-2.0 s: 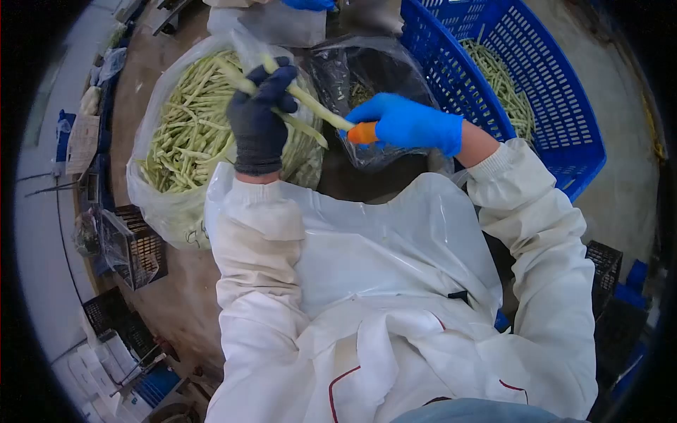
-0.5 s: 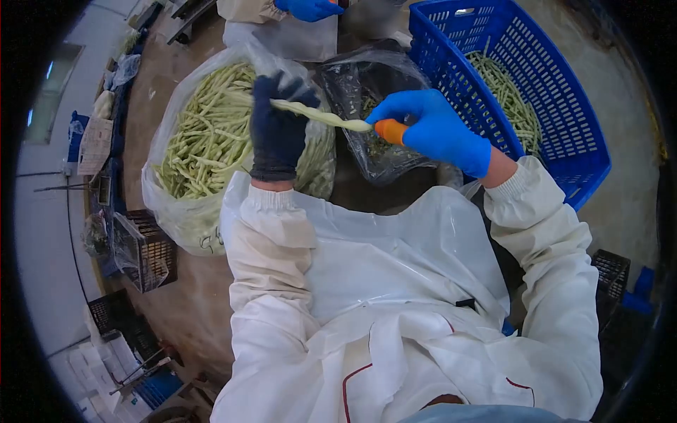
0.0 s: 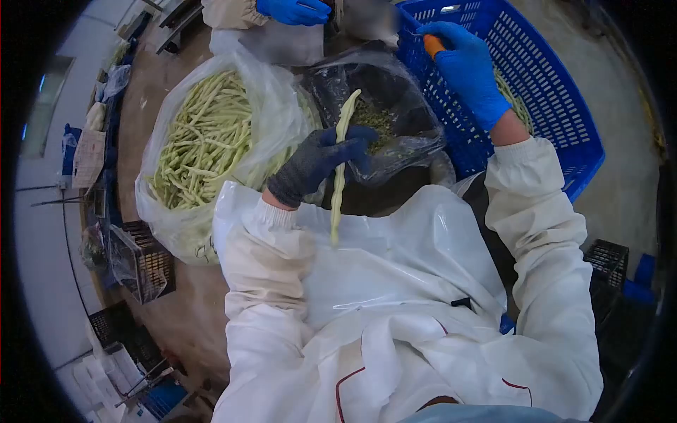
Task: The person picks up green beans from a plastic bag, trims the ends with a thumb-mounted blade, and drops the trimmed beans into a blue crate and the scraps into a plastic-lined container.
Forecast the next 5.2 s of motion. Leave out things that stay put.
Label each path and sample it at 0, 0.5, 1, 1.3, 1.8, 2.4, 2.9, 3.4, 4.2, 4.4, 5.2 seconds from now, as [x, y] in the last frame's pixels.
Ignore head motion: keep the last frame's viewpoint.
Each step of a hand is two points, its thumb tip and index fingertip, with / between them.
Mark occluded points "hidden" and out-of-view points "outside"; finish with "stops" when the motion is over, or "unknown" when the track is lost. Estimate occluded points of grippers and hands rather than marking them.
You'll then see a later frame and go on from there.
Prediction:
single green bean: [340, 166] [350, 137] [283, 125] [300, 122] [489, 45] hidden hidden hidden hidden hidden hidden
bunch of green beans: hidden hidden hidden hidden hidden hidden hidden [183, 162] [121, 145] [216, 120] [274, 122]
left hand: [361, 142]/[372, 137] [363, 147]/[349, 128] [269, 92]/[277, 87] [285, 100]/[284, 89] [148, 153]/[146, 143] [230, 191]/[223, 169] [239, 180]/[236, 162] [202, 175]/[193, 170] [79, 130]/[84, 110] [167, 98]/[178, 73] [279, 99]/[285, 91]
right hand: [428, 49]/[419, 32] [392, 111]/[377, 103] [389, 127]/[375, 123] [347, 139]/[333, 124] [439, 52]/[438, 36] [363, 101]/[351, 106] [361, 122]/[349, 125] [384, 126]/[364, 127] [366, 120]/[351, 120] [346, 133]/[331, 133] [348, 142]/[341, 154]

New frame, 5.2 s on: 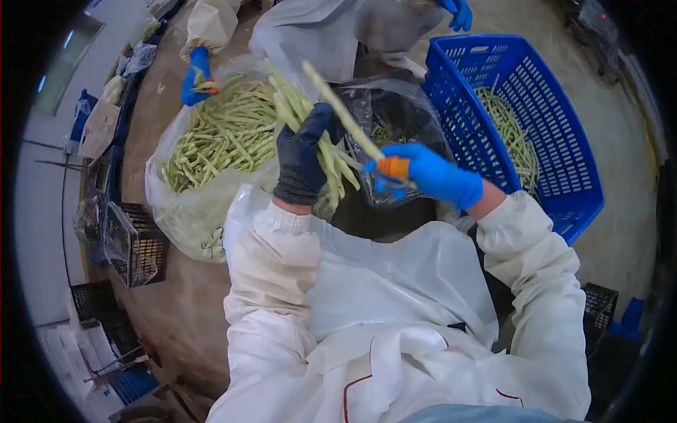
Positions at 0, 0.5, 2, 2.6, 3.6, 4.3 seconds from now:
bunch of green beans: [312, 135] [363, 118] [288, 134] [313, 145] [379, 131] [353, 141]
left hand: [322, 114]/[327, 108] [378, 150]/[371, 127] [272, 104]/[281, 94] [325, 123]/[332, 116] [392, 161]/[381, 132] [375, 154]/[372, 130]
right hand: [382, 168]/[372, 178] [412, 127]/[397, 111] [396, 162]/[379, 157] [385, 228]/[379, 217] [410, 145]/[393, 142] [404, 145]/[391, 153]

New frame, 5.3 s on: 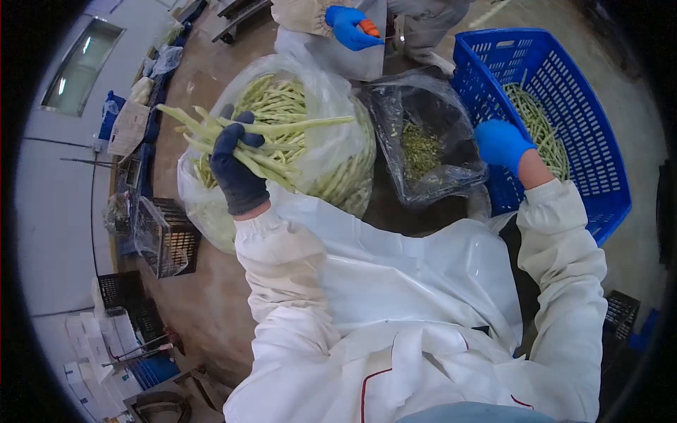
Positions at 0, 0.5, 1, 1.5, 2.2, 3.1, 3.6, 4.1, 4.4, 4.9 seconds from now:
bunch of green beans: [238, 143] [324, 132] [301, 132] [394, 142] [386, 142] [308, 103] [350, 126] [314, 129] [391, 119] [399, 126]
single green bean: [296, 126] [376, 134] [457, 122] hidden hidden hidden hidden hidden hidden hidden
single green bean: hidden hidden hidden hidden hidden hidden [409, 141] [372, 128] stops
left hand: [235, 131]/[231, 109] [331, 117]/[335, 96] [297, 110]/[300, 92] [411, 157]/[419, 135] [410, 151]/[413, 136] [343, 119]/[342, 103] [375, 122]/[377, 108] [321, 109]/[324, 96] [401, 151]/[390, 126] [408, 155]/[398, 137]
right hand: [483, 147]/[482, 144] [409, 149]/[395, 122] [464, 125]/[448, 127] [485, 112]/[476, 89] [437, 121]/[422, 121] [460, 115]/[460, 105] [442, 130]/[432, 120] [431, 153]/[421, 149] [432, 151]/[426, 144] [433, 158]/[425, 143]

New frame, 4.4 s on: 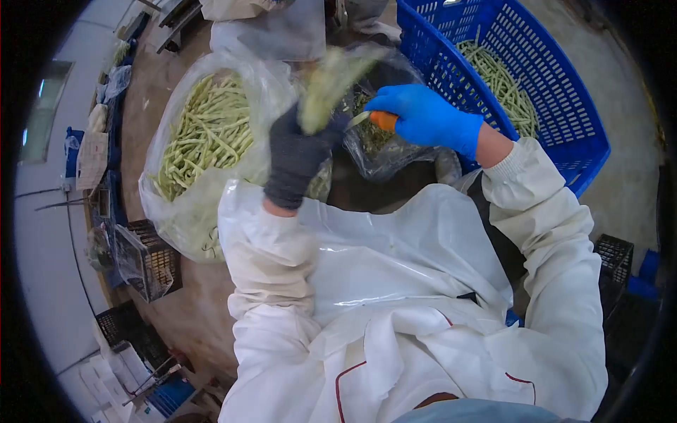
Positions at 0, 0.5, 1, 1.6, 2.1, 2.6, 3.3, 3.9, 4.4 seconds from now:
bunch of green beans: [326, 93] [338, 99] [254, 118] [302, 118] [353, 102] [251, 120] [195, 141] [339, 105] [236, 118]
single green bean: [307, 108] [308, 110] [308, 112] [484, 36] hidden hidden hidden hidden hidden
left hand: [341, 124]/[326, 101] [352, 128]/[339, 111] [263, 100]/[265, 83] [318, 107]/[328, 87] [364, 135]/[359, 118] [260, 97]/[260, 79] [190, 118]/[192, 97] [349, 136]/[346, 123] [249, 100]/[252, 85]
right hand: [377, 119]/[370, 112] [379, 125]/[367, 112] [391, 95]/[370, 74] [463, 41]/[449, 41] [370, 118]/[363, 113] [398, 92]/[390, 90] [382, 122]/[374, 118] [382, 113]/[354, 103] [396, 109]/[395, 105]

